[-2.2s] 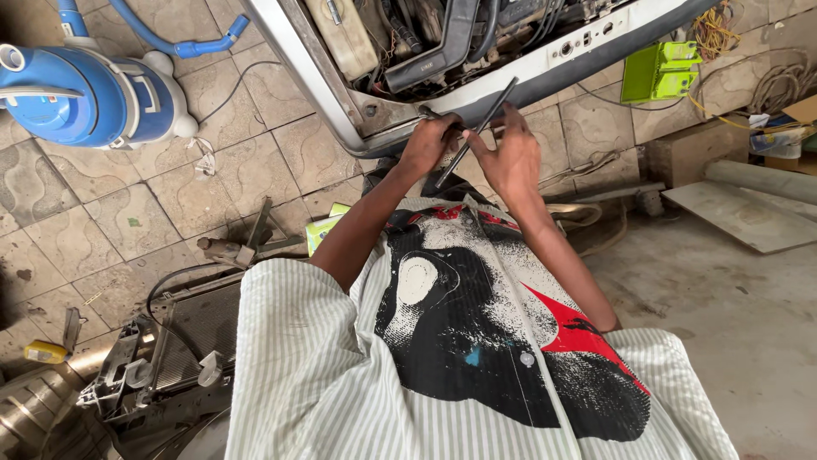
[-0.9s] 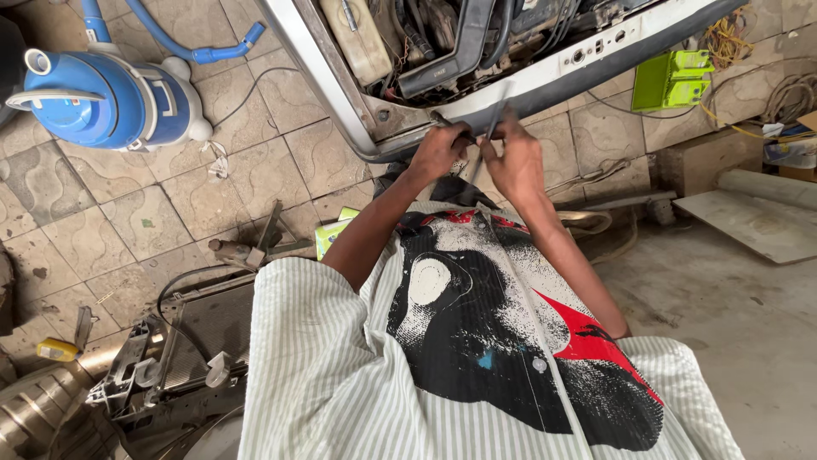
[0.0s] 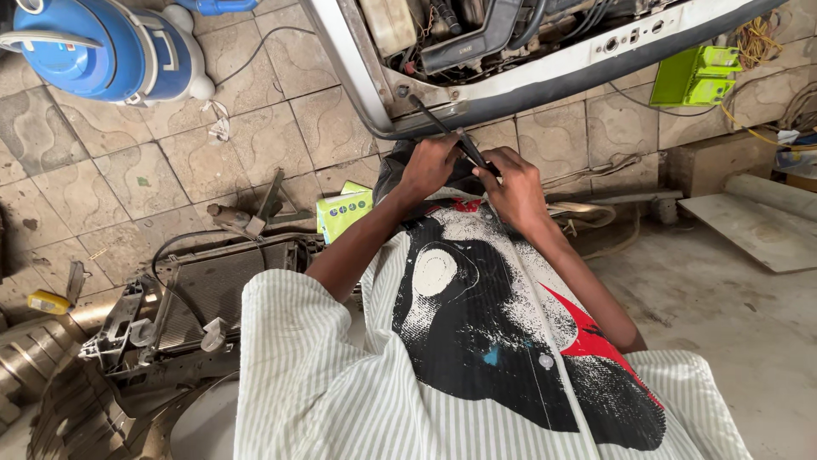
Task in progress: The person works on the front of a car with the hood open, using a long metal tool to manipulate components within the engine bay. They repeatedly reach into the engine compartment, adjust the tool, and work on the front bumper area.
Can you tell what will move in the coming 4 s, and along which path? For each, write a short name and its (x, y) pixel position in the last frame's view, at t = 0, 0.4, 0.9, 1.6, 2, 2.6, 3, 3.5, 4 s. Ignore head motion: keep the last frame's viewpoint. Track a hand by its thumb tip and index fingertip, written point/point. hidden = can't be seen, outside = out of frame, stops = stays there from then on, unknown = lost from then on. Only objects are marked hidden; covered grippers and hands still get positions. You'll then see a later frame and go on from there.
black T-handle socket wrench: (463, 144) (469, 154) (474, 191) (442, 173) (435, 161) (445, 171) (456, 158) (450, 159) (443, 155)
left hand: (459, 151)/(461, 132) (463, 162)/(467, 149) (447, 184)/(448, 169) (422, 141)/(422, 130) (416, 127)/(423, 118) (431, 149)/(444, 149) (445, 141)/(455, 145) (439, 146)/(444, 146) (432, 147)/(440, 146)
right hand: (477, 170)/(482, 158) (478, 179)/(484, 168) (483, 211)/(492, 207) (452, 194)/(457, 195) (442, 178)/(446, 178) (448, 178)/(456, 174) (463, 167)/(491, 176) (458, 180)/(488, 170) (448, 187)/(457, 164)

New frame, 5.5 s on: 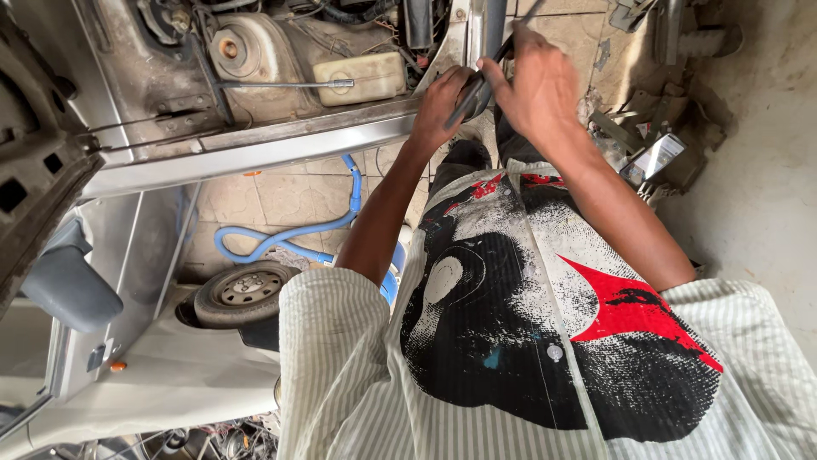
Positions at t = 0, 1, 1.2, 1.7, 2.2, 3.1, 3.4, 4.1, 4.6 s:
black T-handle socket wrench: (480, 77) (485, 71) (491, 69) (492, 77) (492, 83) (478, 95) (479, 80) (473, 86) (474, 79)
left hand: (472, 88)/(472, 75) (479, 85)/(481, 82) (476, 83)/(479, 81) (473, 85)/(476, 87) (472, 89)/(471, 91) (462, 91)/(467, 92) (465, 88)/(462, 85) (456, 88)/(457, 89) (451, 87)/(453, 84)
right hand: (495, 66)/(518, 36) (501, 86)/(494, 56) (502, 80)/(502, 47) (505, 88)/(507, 54) (508, 97)/(510, 64) (513, 97)/(482, 89) (497, 82)/(517, 74) (496, 90)/(495, 82) (493, 81)/(507, 62)

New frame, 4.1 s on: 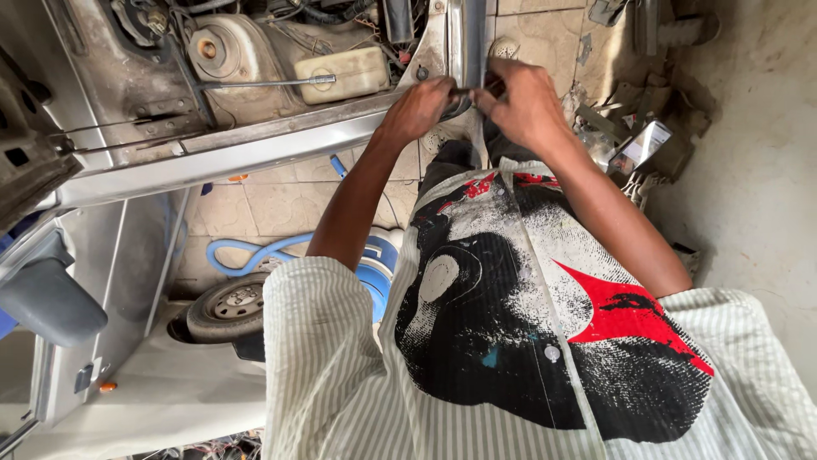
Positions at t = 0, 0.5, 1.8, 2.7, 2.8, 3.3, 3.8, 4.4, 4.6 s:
black T-handle socket wrench: (466, 92) (467, 86) (425, 120) (352, 41) (343, 36) (335, 50) (354, 60) (375, 53) (377, 53)
left hand: (449, 95)/(451, 96) (444, 94)/(446, 91) (391, 120)/(388, 108) (356, 55)/(356, 38) (354, 53)/(354, 36) (361, 63)/(363, 57) (374, 53)/(374, 58) (375, 56)/(364, 56) (378, 61)/(374, 49)
right hand: (489, 95)/(487, 87) (486, 86)/(498, 68) (467, 144)/(456, 123) (337, 52)/(338, 23) (336, 55)/(336, 30) (340, 80)/(331, 51) (346, 73)/(366, 21) (372, 65)/(384, 5) (393, 78)/(363, 35)

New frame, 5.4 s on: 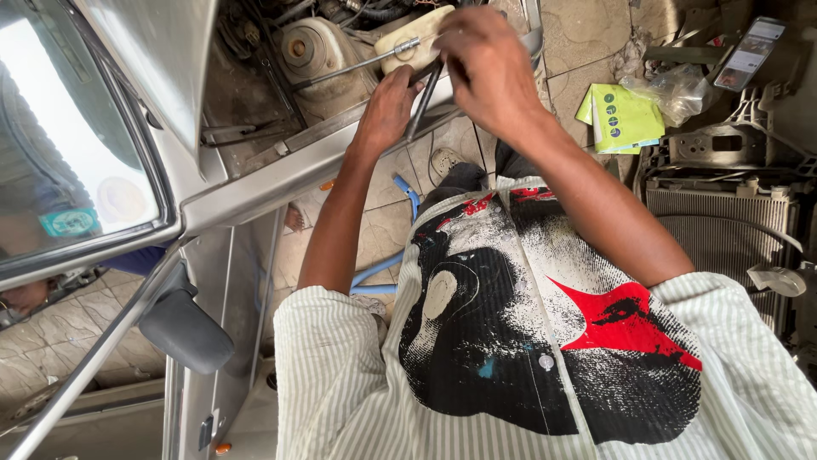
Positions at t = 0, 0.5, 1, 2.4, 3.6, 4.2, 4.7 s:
black T-handle socket wrench: (430, 70) (420, 84) (442, 74) (515, 28) outside outside (601, 18)
left hand: (420, 84)/(411, 83) (417, 93)/(413, 82) (424, 93)/(415, 94) (414, 113)/(407, 105) (534, 198)/(519, 196) (554, 227)/(542, 225) (604, 252)/(593, 249)
right hand: (455, 55)/(446, 43) (461, 85)/(433, 72) (456, 70)/(447, 12) (508, 46)/(507, 37) outside outside (613, 18)/(613, 20)

